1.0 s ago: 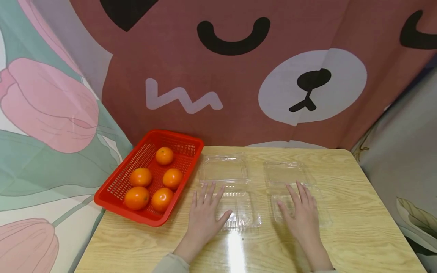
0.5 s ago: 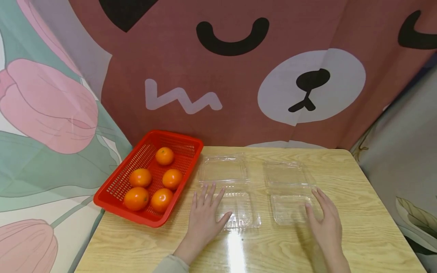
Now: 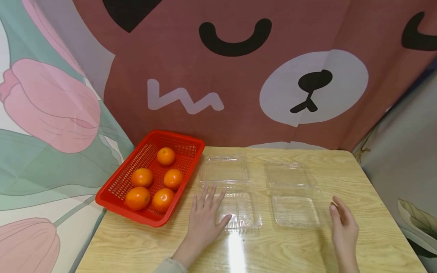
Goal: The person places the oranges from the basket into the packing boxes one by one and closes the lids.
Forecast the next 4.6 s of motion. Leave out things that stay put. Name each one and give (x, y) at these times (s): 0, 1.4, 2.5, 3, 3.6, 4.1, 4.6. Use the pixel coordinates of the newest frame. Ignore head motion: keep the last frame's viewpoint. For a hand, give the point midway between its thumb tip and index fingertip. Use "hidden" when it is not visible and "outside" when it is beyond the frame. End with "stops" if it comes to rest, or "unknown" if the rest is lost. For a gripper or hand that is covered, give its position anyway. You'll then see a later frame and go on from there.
left hand: (230, 204) (210, 212) (188, 180) (181, 170) (181, 169) (182, 174) (182, 175)
right hand: (336, 202) (330, 213) stops

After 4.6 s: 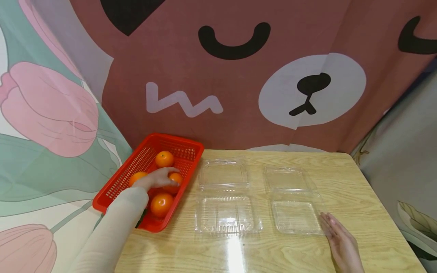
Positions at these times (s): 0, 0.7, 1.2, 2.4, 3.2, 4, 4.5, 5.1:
orange: (173, 181) (173, 171) (183, 164) (245, 180) (270, 198) (293, 211) (295, 216) (294, 219)
left hand: (181, 178) (179, 167) (190, 160) (252, 180) (278, 198) (300, 213) (303, 218) (303, 220)

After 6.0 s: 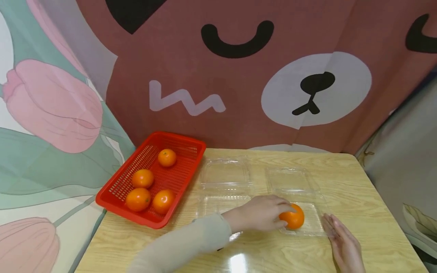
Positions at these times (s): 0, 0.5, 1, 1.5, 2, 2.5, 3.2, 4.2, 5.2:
orange: (163, 202) (163, 202) (163, 202) (163, 202) (163, 202) (163, 202) (163, 202) (164, 201) (164, 184)
left hand: (294, 219) (272, 213) (246, 211) (222, 206) (207, 196) (192, 186) (175, 185) (176, 194) (172, 178)

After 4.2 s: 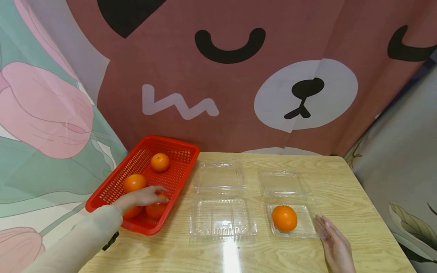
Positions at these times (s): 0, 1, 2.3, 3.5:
orange: (157, 206) (158, 189) (188, 176) (249, 180)
left hand: (169, 198) (165, 183) (193, 171) (257, 177)

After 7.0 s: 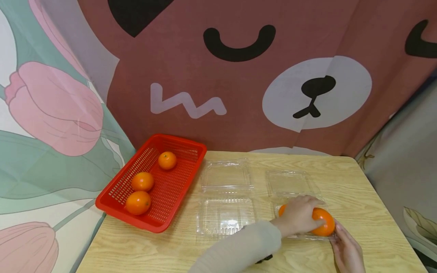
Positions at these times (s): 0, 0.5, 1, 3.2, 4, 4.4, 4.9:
clear plastic clamshell box: (298, 203) (298, 203) (298, 203) (310, 215) (305, 217) stops
left hand: (328, 213) (306, 194) (283, 179) (297, 223) (296, 233) (300, 244) (296, 255)

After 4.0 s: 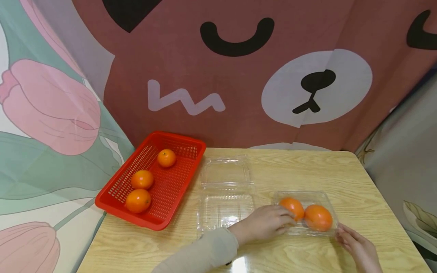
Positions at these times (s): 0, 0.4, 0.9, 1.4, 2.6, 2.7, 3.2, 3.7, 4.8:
left hand: (296, 228) (301, 239) (296, 251) (290, 243) (295, 233) (295, 233) (293, 242) (277, 242) (225, 242)
right hand: (339, 223) (340, 226) (339, 226) (340, 226) (342, 227) (342, 226) (341, 234) (318, 240) (270, 219)

